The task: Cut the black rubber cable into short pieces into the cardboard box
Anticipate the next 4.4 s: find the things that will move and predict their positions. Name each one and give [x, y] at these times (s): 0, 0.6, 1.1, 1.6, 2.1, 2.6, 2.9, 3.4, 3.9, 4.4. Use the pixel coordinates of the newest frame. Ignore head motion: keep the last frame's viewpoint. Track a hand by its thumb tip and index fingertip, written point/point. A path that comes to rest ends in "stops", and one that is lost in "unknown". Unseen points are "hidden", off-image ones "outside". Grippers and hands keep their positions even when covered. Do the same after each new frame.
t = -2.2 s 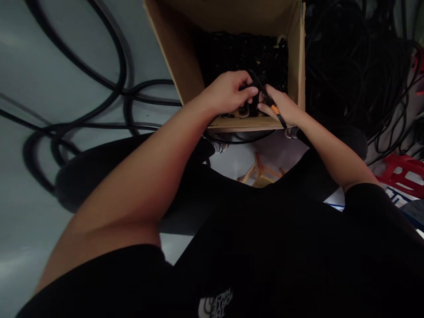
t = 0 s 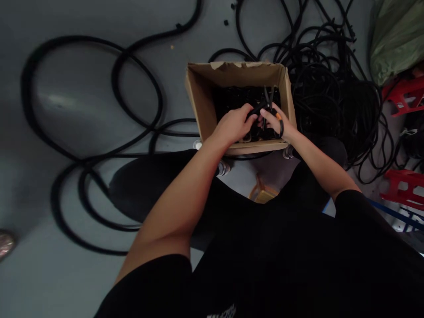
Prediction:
black and orange scissors: [272, 110] [263, 114] [262, 120] [260, 118] [262, 124] [264, 128] [264, 128] [263, 129] [262, 124] [262, 124]
black rubber cable: [254, 112] [240, 98] [242, 113] [239, 113] [219, 140] [222, 135] [225, 135] [230, 138] [235, 120] [219, 138]
left hand: [254, 119]/[255, 114] [243, 103]/[244, 100] [244, 116]/[248, 113] [245, 112]/[246, 110] [247, 115]/[245, 125] [255, 120]/[247, 129] [256, 120]/[250, 128] [254, 124]/[250, 121] [249, 117]/[246, 113] [249, 116]/[240, 120]
right hand: [247, 106]/[257, 111] [249, 119]/[253, 116] [253, 127]/[251, 122] [247, 124]/[254, 124] [249, 129]/[257, 129] [252, 134]/[260, 132] [255, 133]/[261, 132] [250, 135]/[259, 130] [249, 129]/[259, 128] [246, 129]/[259, 128]

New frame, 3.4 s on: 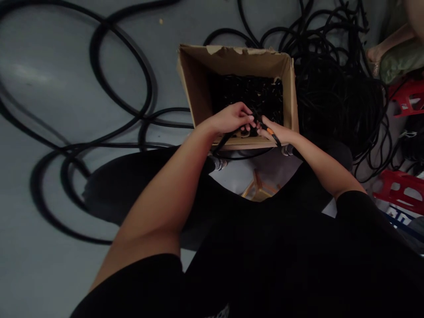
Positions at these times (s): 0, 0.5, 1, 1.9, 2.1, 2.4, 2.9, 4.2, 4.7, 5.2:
black and orange scissors: [264, 127] [263, 121] [263, 122] [266, 125] [268, 125] [266, 119] [264, 121] [264, 119] [264, 119] [265, 122]
black rubber cable: [229, 135] [234, 115] [216, 134] [225, 131] [232, 128] [233, 126] [229, 129] [226, 125] [232, 126] [230, 127]
left hand: [255, 121]/[250, 117] [250, 113]/[247, 108] [250, 112]/[240, 116] [254, 114]/[245, 121] [252, 112]/[247, 115] [248, 109]/[247, 110] [254, 115]/[247, 110] [250, 109]/[242, 112] [251, 106]/[241, 104] [254, 107]/[241, 109]
right hand: [250, 132]/[260, 128] [249, 126]/[260, 125] [246, 126]/[260, 126] [250, 132]/[260, 130] [252, 131]/[260, 125] [250, 126]/[257, 118] [249, 123]/[254, 122] [250, 123]/[258, 124] [252, 122]/[255, 122] [249, 126]/[257, 126]

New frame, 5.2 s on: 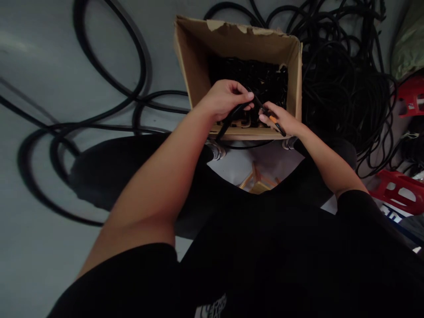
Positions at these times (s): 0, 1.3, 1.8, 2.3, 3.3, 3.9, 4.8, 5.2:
black rubber cable: [231, 116] [220, 121] [225, 121] [234, 113] [232, 116] [234, 117] [231, 116] [228, 118]

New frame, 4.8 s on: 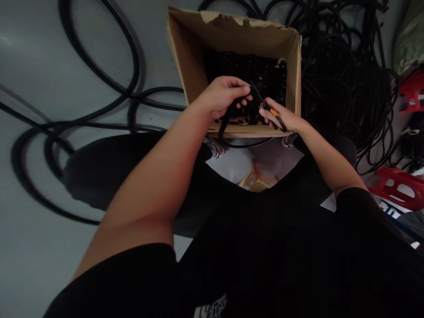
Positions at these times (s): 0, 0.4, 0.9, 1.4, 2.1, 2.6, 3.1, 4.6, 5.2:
black and orange scissors: [267, 107] [266, 105] [266, 107] [267, 108] [270, 103] [269, 130] [266, 134] [265, 127] [267, 122]
black rubber cable: [229, 113] [226, 115] [221, 118] [220, 118] [219, 117] [222, 141] [228, 147] [235, 125] [222, 128]
left hand: [254, 93]/[248, 92] [256, 96]/[245, 89] [252, 96]/[244, 91] [253, 90]/[246, 100] [250, 85]/[241, 89] [261, 115]/[243, 107] [262, 126]/[244, 115] [253, 108]/[248, 106] [243, 97]/[230, 100]
right hand: [251, 108]/[260, 112] [247, 105]/[259, 110] [242, 110]/[258, 112] [249, 112]/[261, 113] [251, 103]/[261, 109] [252, 135]/[258, 129] [246, 135]/[259, 134] [244, 128]/[256, 128] [260, 128]/[262, 123]

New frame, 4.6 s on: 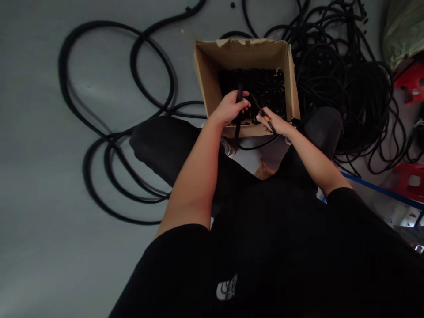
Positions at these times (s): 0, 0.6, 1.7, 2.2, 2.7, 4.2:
black and orange scissors: [264, 115] [266, 115] [268, 122] [277, 130] [268, 129] [269, 123]
black rubber cable: [238, 117] [229, 120] hidden [241, 141] [236, 141] [237, 135]
left hand: [252, 100]/[248, 99] [244, 91]/[234, 97] unknown
right hand: [245, 115]/[256, 118] [261, 120]/[262, 116] [263, 132]/[264, 126] [264, 136]/[271, 131] [258, 135]/[263, 131] [255, 127]/[265, 127]

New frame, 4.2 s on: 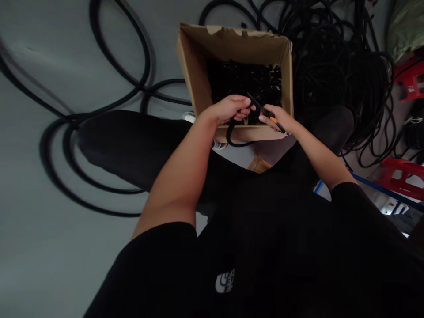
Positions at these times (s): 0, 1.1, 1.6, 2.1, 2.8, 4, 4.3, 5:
black and orange scissors: [268, 114] [275, 100] [278, 103] [276, 101] [267, 117] [267, 116] [268, 116] [266, 122]
black rubber cable: [231, 125] [245, 127] [249, 132] [247, 131] [229, 137] [231, 130] [231, 127] [232, 131]
left hand: [258, 101]/[251, 110] [270, 111]/[260, 109] outside [265, 118]/[267, 110] [249, 90]/[246, 103] [259, 104]/[248, 109] [254, 103]/[247, 111] [260, 116]/[252, 121]
right hand: [252, 117]/[262, 118] [249, 105]/[259, 103] [258, 110]/[264, 106] [257, 105]/[268, 104] [253, 123]/[261, 120] [257, 118]/[264, 120] [256, 120]/[266, 121] [259, 126]/[264, 124]

